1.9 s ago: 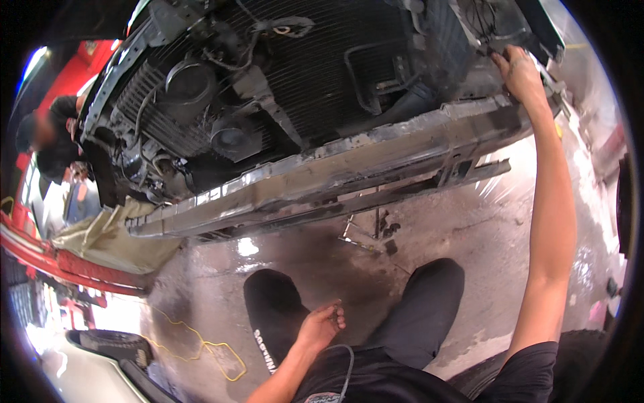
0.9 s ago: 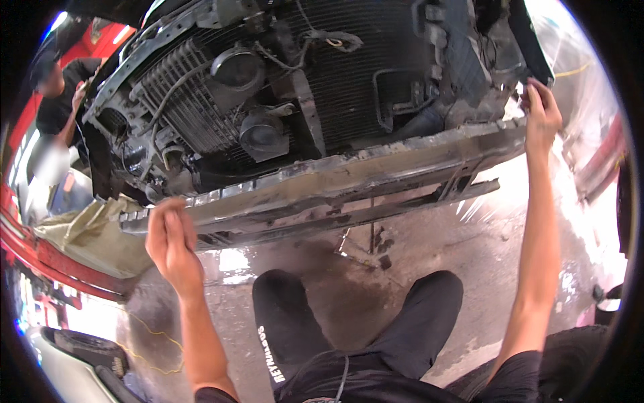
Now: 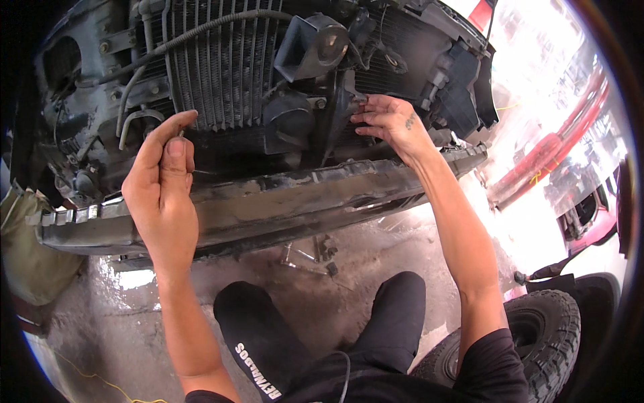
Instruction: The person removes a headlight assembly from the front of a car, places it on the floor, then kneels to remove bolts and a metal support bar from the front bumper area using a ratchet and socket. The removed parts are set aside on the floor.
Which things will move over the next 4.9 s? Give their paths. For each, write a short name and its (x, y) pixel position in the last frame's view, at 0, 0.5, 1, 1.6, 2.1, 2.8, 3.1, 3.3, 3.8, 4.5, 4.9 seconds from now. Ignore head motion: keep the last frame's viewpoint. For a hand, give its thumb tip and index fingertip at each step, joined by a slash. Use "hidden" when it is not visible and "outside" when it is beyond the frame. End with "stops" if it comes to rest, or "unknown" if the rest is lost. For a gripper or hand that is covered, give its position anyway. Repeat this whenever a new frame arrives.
handful of small metal bolts: hidden (262, 312) (164, 297) (173, 320) (198, 320) (209, 316) (180, 315) (167, 318) hidden hidden hidden
left hand: (175, 138)/(185, 117) (254, 304)/(261, 296) (155, 305)/(156, 282) (172, 328)/(166, 293) (187, 318)/(197, 305) (190, 307)/(203, 302) (168, 312)/(176, 299) (155, 313)/(159, 303) (56, 233)/(60, 229) (77, 165)/(70, 165) (78, 166)/(72, 166)
right hand: (368, 115)/(358, 101) (379, 117)/(368, 102) (379, 108)/(370, 98) (380, 103)/(374, 92) (374, 116)/(361, 100) (371, 118)/(355, 103) stops

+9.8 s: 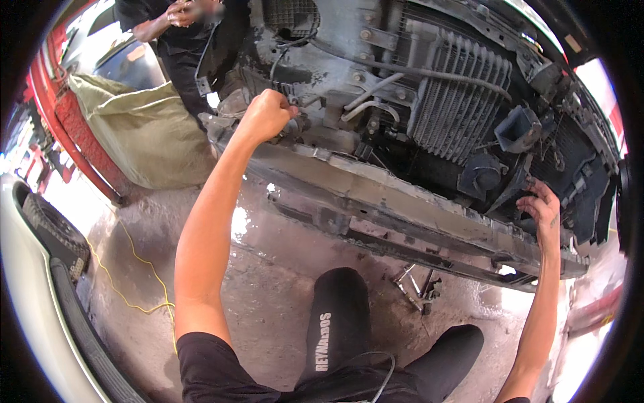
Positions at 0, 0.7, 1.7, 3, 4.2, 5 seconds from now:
left hand: (295, 110)/(286, 111) (290, 111)/(278, 108) (291, 105)/(279, 105) (289, 109)/(277, 106) (270, 95)/(261, 98) (272, 91)/(265, 96)
right hand: (533, 199)/(528, 179) (533, 199)/(528, 180) (532, 199)/(528, 178) (532, 200)/(526, 179) (522, 194)/(519, 179) (515, 188)/(515, 183)

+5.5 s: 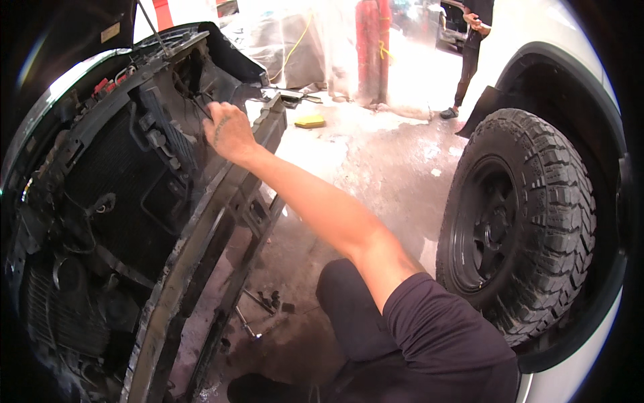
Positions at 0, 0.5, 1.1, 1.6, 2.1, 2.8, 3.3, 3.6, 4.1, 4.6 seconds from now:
right hand: (206, 121)/(212, 114) (208, 139)/(217, 134) (223, 127)/(231, 122) (219, 130)/(229, 125) (228, 125)/(234, 121) (231, 124)/(238, 116) (233, 119)/(239, 113) (237, 115)/(241, 115) stops

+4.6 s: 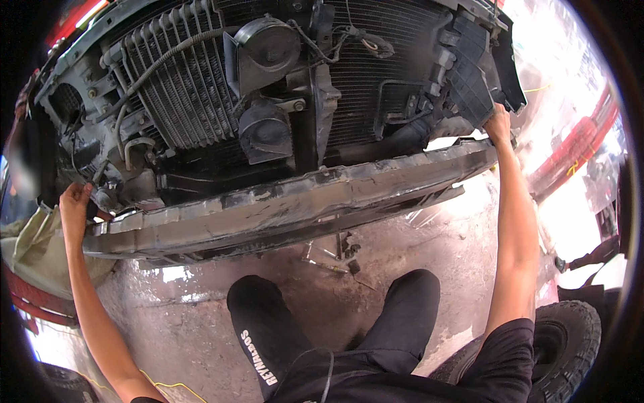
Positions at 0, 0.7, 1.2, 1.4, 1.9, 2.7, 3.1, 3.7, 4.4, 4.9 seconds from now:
left hand: (85, 184)/(83, 194) (92, 186)/(87, 192) (86, 187)/(85, 195) (92, 186)/(86, 191) (93, 185)/(90, 194) (94, 186)/(91, 192) (102, 179)/(97, 187) (85, 186)/(81, 191) (83, 180)/(81, 185) (89, 179)/(84, 187)
right hand: (488, 110)/(488, 108) (480, 109)/(484, 111) (474, 110)/(480, 109) (483, 114)/(483, 109) (480, 112)/(483, 107) (480, 110)/(477, 108) (501, 109)/(505, 101) (468, 104)/(475, 106) (474, 102)/(477, 103) (492, 102)/(489, 104)

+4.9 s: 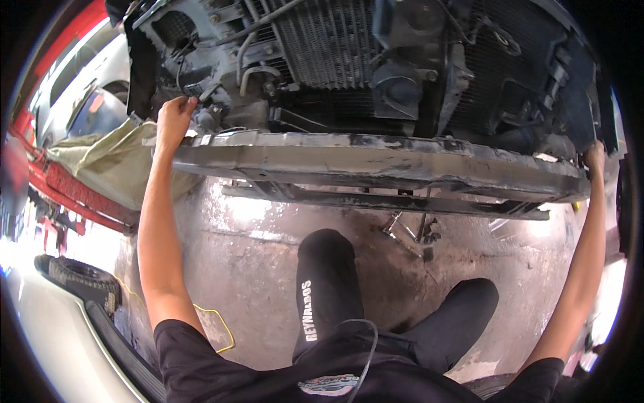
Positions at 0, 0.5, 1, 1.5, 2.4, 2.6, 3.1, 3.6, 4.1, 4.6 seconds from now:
left hand: (194, 99)/(186, 107) (196, 98)/(190, 101) (194, 100)/(186, 101) (152, 104)/(149, 103) (280, 238)/(282, 235) (281, 236)/(285, 234) (282, 245)/(285, 246) (284, 249)/(289, 247) (279, 239)/(286, 238) (326, 249)/(329, 248)
right hand: (589, 138)/(586, 140) (585, 139)/(585, 141) (599, 151)/(597, 142) (394, 162)/(370, 128) (361, 171)/(346, 126) (362, 171)/(348, 127) (356, 172)/(342, 128) (353, 175)/(339, 129) (350, 182)/(340, 129) (345, 188)/(346, 139)

